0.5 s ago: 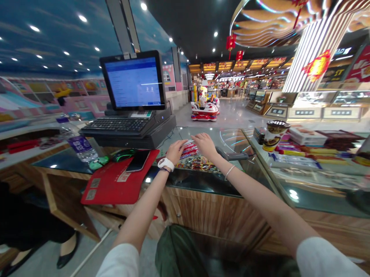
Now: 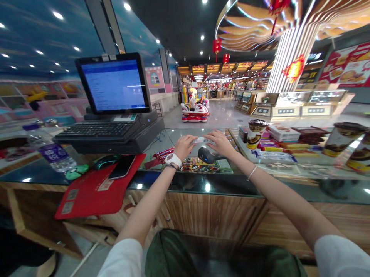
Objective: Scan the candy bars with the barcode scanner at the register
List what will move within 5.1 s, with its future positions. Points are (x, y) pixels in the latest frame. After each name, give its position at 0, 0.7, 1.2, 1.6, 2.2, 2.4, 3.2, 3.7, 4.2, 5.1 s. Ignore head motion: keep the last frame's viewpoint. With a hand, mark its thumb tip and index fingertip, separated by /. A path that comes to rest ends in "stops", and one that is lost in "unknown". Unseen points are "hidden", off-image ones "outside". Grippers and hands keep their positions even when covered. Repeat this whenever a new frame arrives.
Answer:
white and blue candy bar: (199, 139) (216, 135) (218, 135) (218, 136) (214, 134) (211, 133) (208, 136) (205, 133) (202, 133) (201, 134)
black handheld barcode scanner: (209, 155) (209, 155) (209, 155) (209, 155) (209, 155) (209, 155) (209, 155) (229, 134) (223, 139) (222, 142)
left hand: (196, 144)/(198, 138) (209, 140)/(212, 135) (209, 139)/(213, 136) (208, 140)/(214, 138) (202, 138)/(210, 136) (201, 137)/(207, 136) (201, 139)/(205, 137) (199, 138)/(203, 135) (195, 137)/(200, 135) (194, 138)/(199, 136)
right hand: (207, 143)/(202, 137) (224, 134)/(225, 131) unknown

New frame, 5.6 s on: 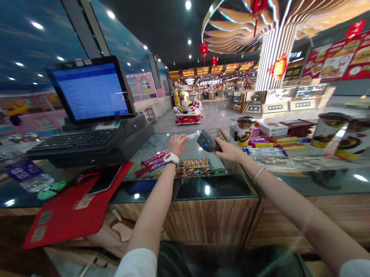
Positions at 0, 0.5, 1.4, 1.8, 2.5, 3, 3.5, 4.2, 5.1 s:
white and blue candy bar: (190, 136) (192, 135) (210, 133) (242, 136) (267, 142) (267, 144) (267, 143) (264, 149) (264, 149)
black handheld barcode scanner: (209, 142) (200, 157) stops
left hand: (185, 141)/(190, 139) (184, 141)/(190, 139) (200, 140)/(204, 137) (230, 143)/(234, 140) (259, 145)/(263, 145) (256, 145)/(261, 145) (258, 147)/(262, 146) (257, 149)/(263, 144) (206, 153)/(207, 142)
right hand: (215, 152)/(211, 143) (211, 160)/(201, 154) (228, 144)/(219, 135) (254, 153)/(243, 142) (272, 158)/(265, 146) (270, 158)/(263, 147) (272, 157)/(268, 151) (273, 157)/(267, 147) (216, 160)/(210, 147)

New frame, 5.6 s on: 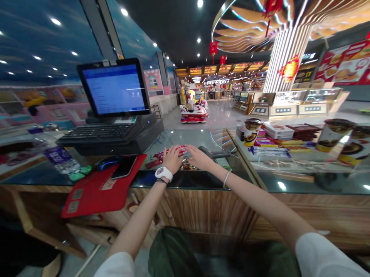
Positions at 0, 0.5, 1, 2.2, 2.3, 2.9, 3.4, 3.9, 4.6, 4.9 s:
red candy bar: hidden (175, 150) (173, 152) (208, 137) (210, 135) (210, 134) (212, 135) (211, 137) (208, 137) (200, 134)
left hand: (181, 156)/(182, 148) (175, 160)/(178, 153) (176, 161)/(177, 158) (198, 140)/(205, 134) (200, 139)/(206, 133) (204, 136)/(207, 132) (208, 139)/(210, 135) (205, 139)/(208, 137) (202, 138)/(206, 135) (196, 136)/(199, 133)
right hand: (189, 160)/(181, 149) (182, 162)/(175, 152) (183, 162)/(177, 156) (215, 139)/(212, 135) (217, 138)/(214, 134) (217, 137)/(215, 132) (218, 138)/(216, 133) (218, 137)/(218, 137) (220, 138)/(221, 134) (215, 154)/(211, 145)

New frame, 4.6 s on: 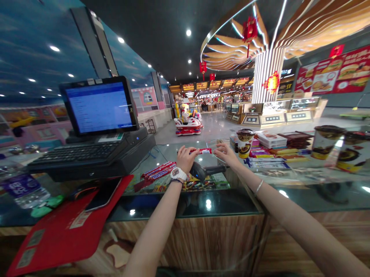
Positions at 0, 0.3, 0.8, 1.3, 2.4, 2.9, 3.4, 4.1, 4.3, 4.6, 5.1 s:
black handheld barcode scanner: (201, 172) (201, 172) (202, 165) (212, 153) (210, 155) (208, 157) (201, 171) (201, 167) stops
red candy bar: (201, 152) (193, 148) (190, 148) (187, 148) (185, 151) (186, 150) (188, 149) (203, 148) (216, 148) (244, 154) (294, 155)
left hand: (196, 154)/(200, 150) (189, 152)/(192, 148) (186, 152)/(189, 149) (183, 152)/(186, 148) (183, 153)/(185, 149) (184, 153)/(186, 149) (185, 152)/(188, 148) (197, 151)/(200, 146) (209, 151)/(212, 147) (235, 155)/(236, 153) (271, 160)/(277, 154)
right hand: (214, 152)/(216, 147) (211, 170)/(206, 160) (211, 172)/(204, 162) (214, 159)/(214, 154) (214, 162)/(214, 157) (212, 164)/(211, 156) (208, 177)/(201, 168) (210, 167)/(205, 162) (224, 156)/(218, 149) (245, 158)/(239, 148) (293, 159)/(286, 155)

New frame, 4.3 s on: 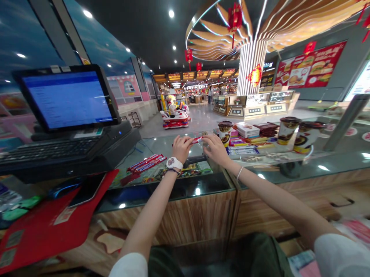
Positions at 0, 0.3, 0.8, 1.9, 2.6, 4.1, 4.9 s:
red candy bar: (196, 140) (220, 144) (258, 143) (276, 144) (268, 146) (268, 146) hidden
left hand: (192, 144)/(195, 140) (214, 146)/(216, 144) (244, 149)/(248, 144) (265, 151)/(270, 149) (257, 151)/(255, 146) (211, 158)/(209, 147) (156, 168)/(156, 160)
right hand: (204, 148)/(200, 141) (223, 148)/(218, 140) (260, 147)/(256, 143) (280, 148)/(274, 145) (265, 151)/(266, 143) (219, 158)/(216, 144) (166, 173)/(158, 160)

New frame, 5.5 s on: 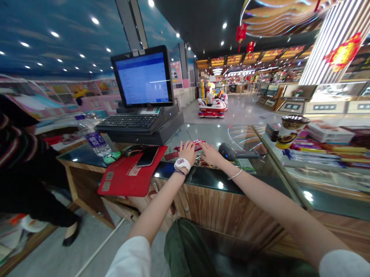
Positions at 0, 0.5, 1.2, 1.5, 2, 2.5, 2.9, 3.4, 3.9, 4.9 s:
red candy bar: (195, 144) (194, 145) (213, 135) (228, 133) (242, 126) (240, 127) (242, 129) (244, 129) (242, 130) (233, 125)
left hand: (196, 151)/(197, 145) (194, 152)/(197, 149) (203, 140)/(209, 135) (218, 136)/(223, 132) (239, 128)/(243, 125) (232, 128)/(236, 125) (233, 129)/(237, 127) (235, 130)/(239, 128) (234, 132)/(237, 129) (224, 129)/(228, 126)
right hand: (203, 155)/(199, 144) (203, 155)/(199, 147) (222, 140)/(217, 131) (234, 136)/(230, 131) (247, 129)/(243, 126) (248, 128)/(247, 126) (252, 127)/(251, 129) (253, 126)/(253, 129) (251, 127)/(253, 130) (242, 149)/(237, 140)

